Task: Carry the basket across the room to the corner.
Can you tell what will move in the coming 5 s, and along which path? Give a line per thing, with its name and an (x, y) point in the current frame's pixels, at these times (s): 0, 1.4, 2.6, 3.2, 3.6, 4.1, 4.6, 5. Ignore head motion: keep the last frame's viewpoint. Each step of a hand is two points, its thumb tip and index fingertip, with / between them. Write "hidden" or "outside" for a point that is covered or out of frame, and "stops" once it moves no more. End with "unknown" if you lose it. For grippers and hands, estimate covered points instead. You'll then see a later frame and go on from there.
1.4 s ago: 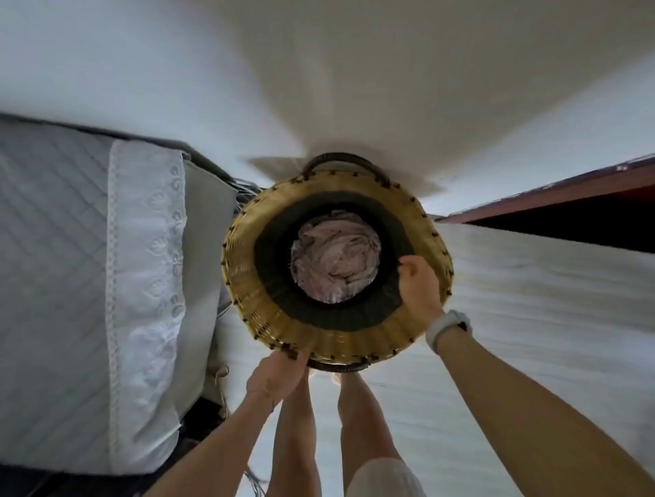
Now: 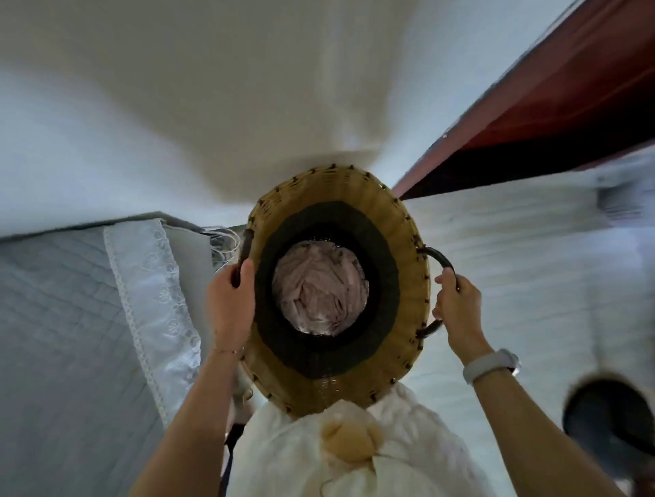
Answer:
woven bamboo basket with pink cloth: (333, 289) outside outside outside outside outside outside outside
left hand: (246, 258)/(252, 285) outside outside outside outside outside outside outside
right hand: (443, 266)/(430, 281) outside outside outside outside outside unknown

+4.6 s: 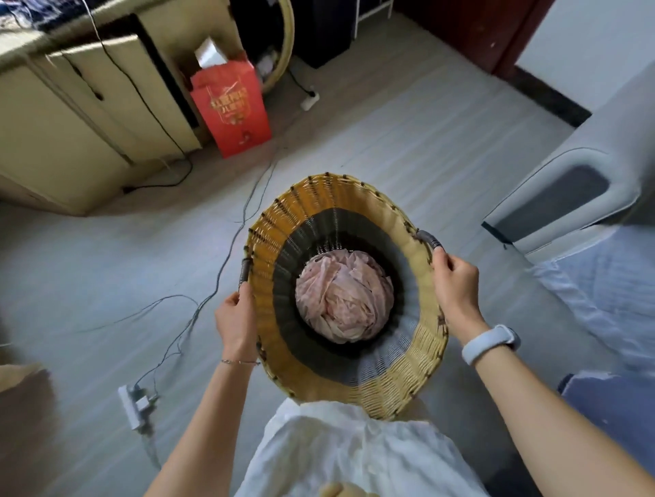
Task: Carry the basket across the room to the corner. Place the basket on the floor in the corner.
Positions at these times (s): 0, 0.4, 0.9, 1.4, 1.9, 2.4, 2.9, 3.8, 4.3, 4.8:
woven bamboo basket with pink cloth: (345, 296) (393, 178) (448, 59) outside outside outside outside (577, 27) (571, 32) (567, 36)
left hand: (246, 284)/(258, 300) (324, 143)/(330, 158) (384, 40)/(393, 47) outside outside outside outside (565, 6)/outside (546, 15)/(532, 18) (545, 13)/(545, 6)
right hand: (438, 246)/(444, 275) (479, 154)/(479, 171) (524, 42)/(516, 59) outside outside outside outside (602, 48)/(602, 59) (619, 40)/(612, 48) (606, 60)/(600, 67)

